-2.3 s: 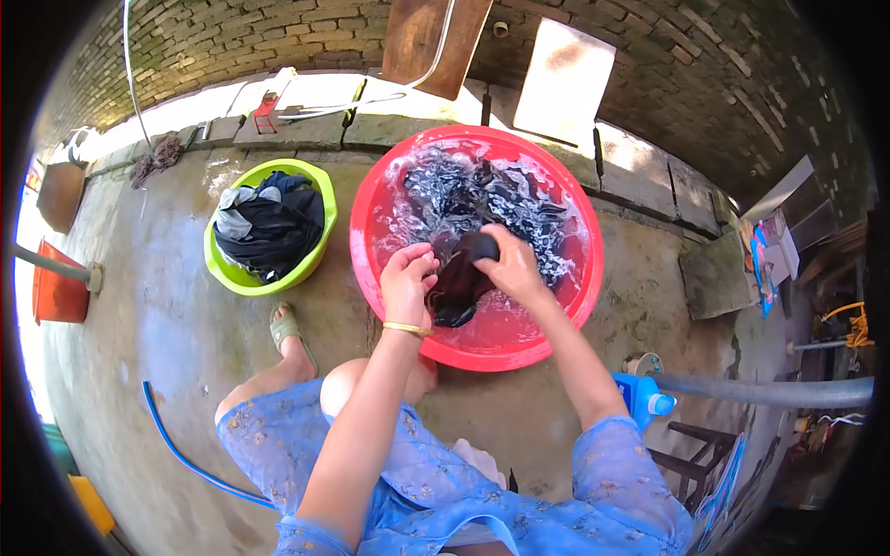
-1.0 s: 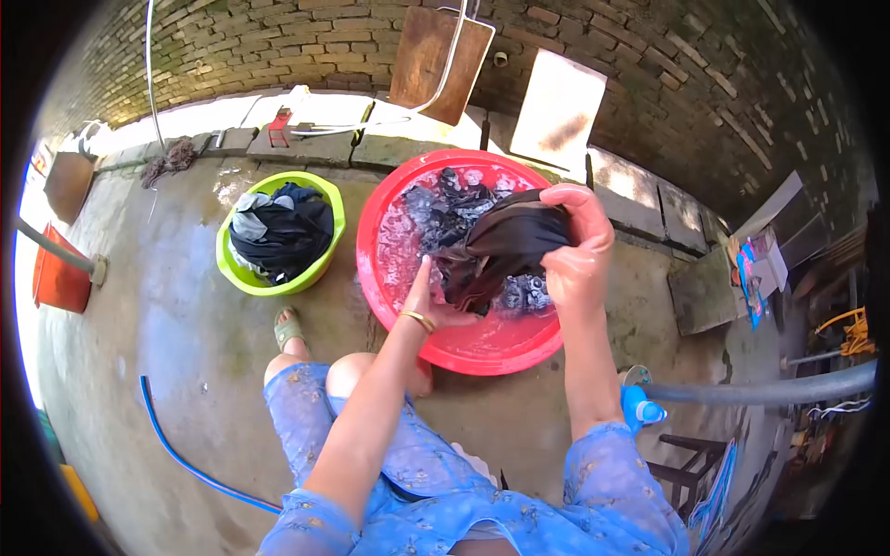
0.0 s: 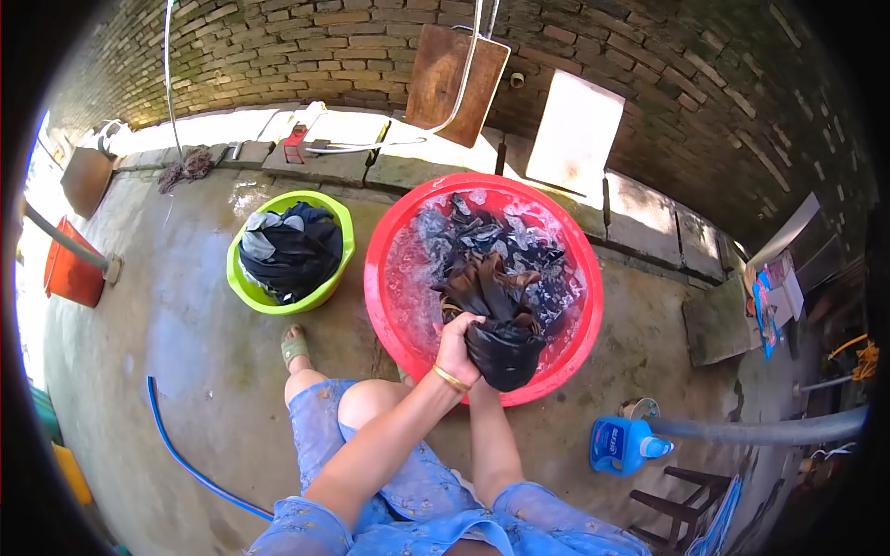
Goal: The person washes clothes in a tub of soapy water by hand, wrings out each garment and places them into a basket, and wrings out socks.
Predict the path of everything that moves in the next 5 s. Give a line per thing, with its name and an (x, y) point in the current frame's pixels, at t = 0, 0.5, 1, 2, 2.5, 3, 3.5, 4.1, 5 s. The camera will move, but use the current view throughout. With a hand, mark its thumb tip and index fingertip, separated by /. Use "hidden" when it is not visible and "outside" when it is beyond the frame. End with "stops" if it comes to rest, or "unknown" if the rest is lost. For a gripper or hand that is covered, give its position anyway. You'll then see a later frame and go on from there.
black garment with brown trim: (496, 322) (529, 332) (506, 356) (508, 338) (522, 345) (541, 355) (514, 326) (403, 259) (269, 241)
left hand: (476, 315)/(483, 315) (507, 349)/(515, 339) (508, 365)/(506, 356) (477, 323)/(492, 319) (486, 318)/(525, 332) (543, 353)/(548, 350) (512, 325)/(489, 319) (379, 239)/(401, 249) (288, 265)/(263, 251)
right hand: (510, 315)/(495, 312) (547, 286)/(532, 286) (507, 305)/(522, 304) (541, 272)/(510, 268) (562, 278)/(552, 287) (512, 297)/(524, 292) (496, 269)/(509, 268) (515, 294)/(511, 295) (459, 317)/(463, 313)

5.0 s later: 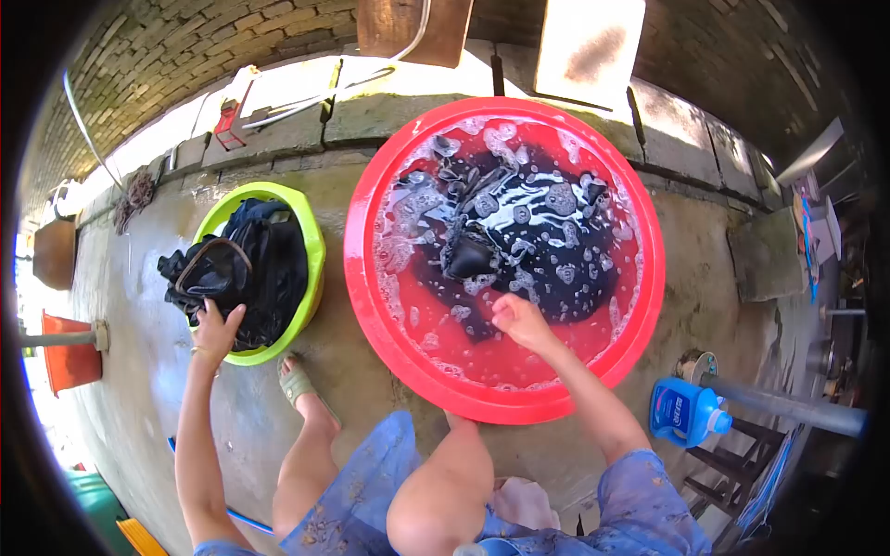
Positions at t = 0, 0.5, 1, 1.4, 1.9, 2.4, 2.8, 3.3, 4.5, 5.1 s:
black garment with brown trim: (211, 278) (232, 281) stops
black garment with white tag: (531, 239) (534, 233) (535, 248) (544, 240) (541, 250) (566, 221) (534, 219) (528, 231) (520, 244) (515, 251)
left hand: (240, 311)/(206, 298) (233, 306)/(219, 295) (413, 296)/(414, 269) (493, 253)/(498, 226) (470, 264)/(461, 261) (440, 154)/(444, 149) (500, 278)/(499, 271) (510, 298)/(506, 292) (500, 321)/(491, 314) (488, 327)/(484, 319)
right hand: (494, 318)/(497, 310) (505, 274)/(504, 264) (573, 298)/(600, 280) (576, 342)/(585, 339) (564, 342)/(567, 341) (652, 197)/(655, 183) (548, 264)/(555, 262) (530, 290)/(529, 286) (507, 319)/(502, 317) (495, 329)/(494, 324)

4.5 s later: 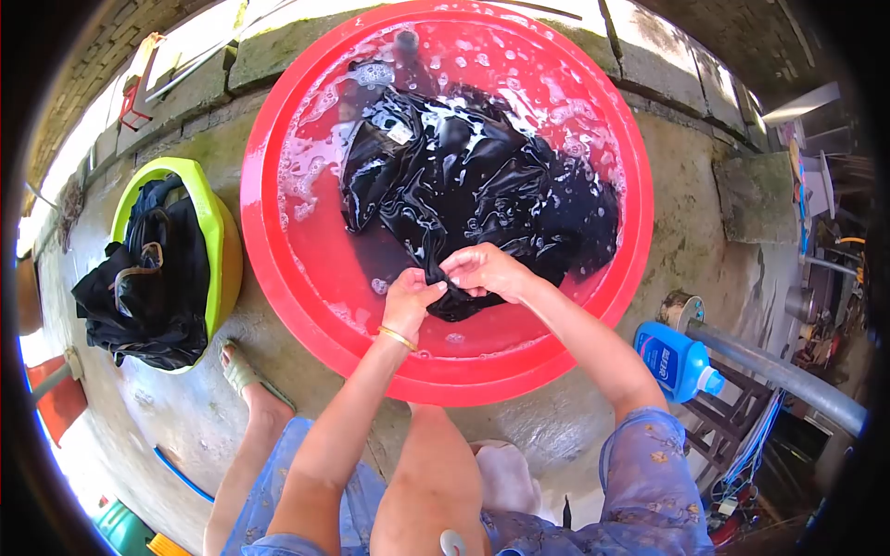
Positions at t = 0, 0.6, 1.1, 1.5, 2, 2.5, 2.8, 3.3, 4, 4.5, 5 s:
black garment with white tag: (456, 188) (450, 196) (445, 200) (445, 203) (441, 213) (431, 219) (427, 224) (415, 234) (418, 251) (426, 246) (428, 242)
left hand: (445, 284)/(433, 275) (431, 291)/(425, 280) (428, 291)/(423, 280) (437, 302)/(433, 289) (419, 319)/(414, 308) (385, 334)/(378, 324) (383, 338)/(375, 328) (360, 357)/(353, 344) (420, 221)/(445, 197) (433, 222)/(429, 217) (443, 223)/(439, 220)
right hand: (454, 282)/(447, 279) (439, 296)/(438, 287) (442, 292)/(438, 279) (445, 299)/(451, 297) (433, 316)/(435, 316) (410, 321)/(408, 320) (412, 321)/(409, 319) (440, 286)/(438, 285) (456, 241)/(443, 239) (462, 240)/(460, 222) (474, 244)/(469, 237)

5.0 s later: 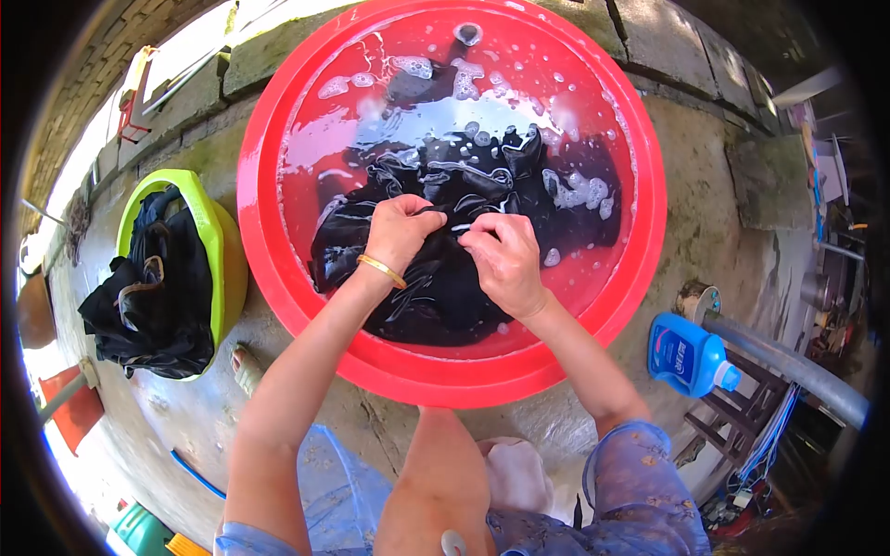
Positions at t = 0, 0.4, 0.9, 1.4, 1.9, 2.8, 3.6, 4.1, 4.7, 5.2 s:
black garment with white tag: (428, 243) (427, 238) (428, 235) (428, 236) (431, 237) (421, 249) (447, 263) (463, 253) (466, 315) hidden
left hand: (444, 222)/(440, 218) (442, 235)/(446, 227) (437, 239)/(441, 231) (441, 262)/(445, 250) (425, 271)/(438, 261) (324, 283)/(329, 272) (386, 244)/(377, 231) (443, 348)/(457, 311) (346, 550)/(323, 542) (549, 532)/(463, 524)
right hand: (476, 244)/(470, 237) (470, 250)/(466, 244) (462, 255)/(459, 248) (451, 266)/(456, 232) (442, 272)/(439, 266) (468, 276)/(461, 253) (528, 263)/(533, 256) (520, 255)/(524, 255) (537, 350)/(555, 334) unknown

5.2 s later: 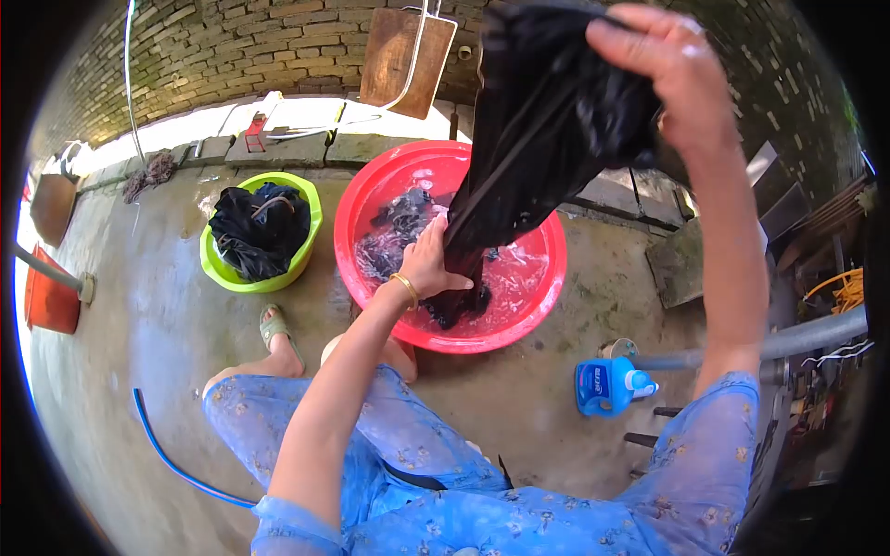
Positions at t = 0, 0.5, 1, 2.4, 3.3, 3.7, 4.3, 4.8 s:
black garment with white tag: (528, 146) (479, 187) (429, 249) (470, 235) (469, 255) (497, 253) (482, 278) (476, 250)
left hand: (467, 284)/(443, 213) (447, 263)/(445, 254) (424, 212)/(433, 208) (413, 229)/(414, 241) (441, 225)/(457, 221) (459, 213)/(475, 224) (490, 270)/(463, 244) (449, 223)/(472, 221)
right hand: (597, 37)/(584, 41) (552, 94)/(560, 101) (455, 238)/(456, 211) (507, 222)/(505, 193) (498, 247)/(486, 244) (500, 216)/(489, 217) (465, 232)/(461, 228) (497, 232)/(485, 228)

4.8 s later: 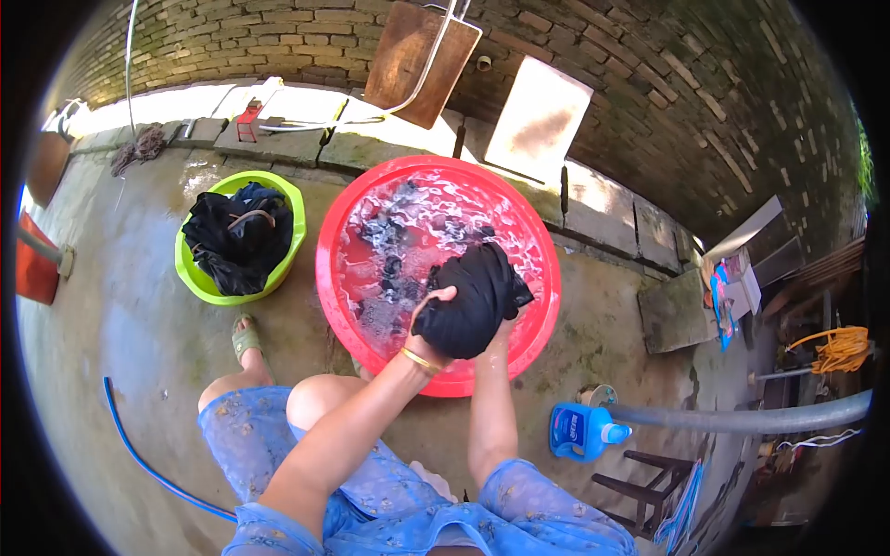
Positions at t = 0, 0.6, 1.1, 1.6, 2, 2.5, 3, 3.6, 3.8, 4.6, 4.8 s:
black garment with white tag: (470, 299) (509, 336) (459, 300) (307, 251) (141, 231) (222, 282) (228, 276) stops
black sock: hidden (425, 303) (425, 303) (425, 303) (425, 303) (425, 303) (422, 306) (418, 282) (442, 301) (439, 276) (427, 279)
black sock: hidden (383, 303) (383, 303) (383, 303) (383, 303) (383, 303) (383, 303) (383, 303) (370, 297) (390, 282) (408, 297)
left hand: (448, 290)/(474, 285) (519, 350)/(518, 327) (467, 312)/(418, 289) (276, 244)/(278, 233) (153, 245)/(126, 218) (186, 273)/(179, 244) (358, 276)/(359, 266) (432, 314)/(434, 297) (396, 305)/(399, 293) (398, 276)/(400, 280) (408, 304)/(415, 288)
right hand: (495, 284)/(483, 277) (473, 282)/(484, 271) (432, 252)/(441, 243) (438, 274)/(436, 275) (448, 325)/(447, 326) (435, 316)/(440, 313) (434, 310)/(435, 312) (446, 295)/(445, 293) (481, 319)/(480, 317) (432, 288)/(426, 287) (427, 290)/(423, 288)

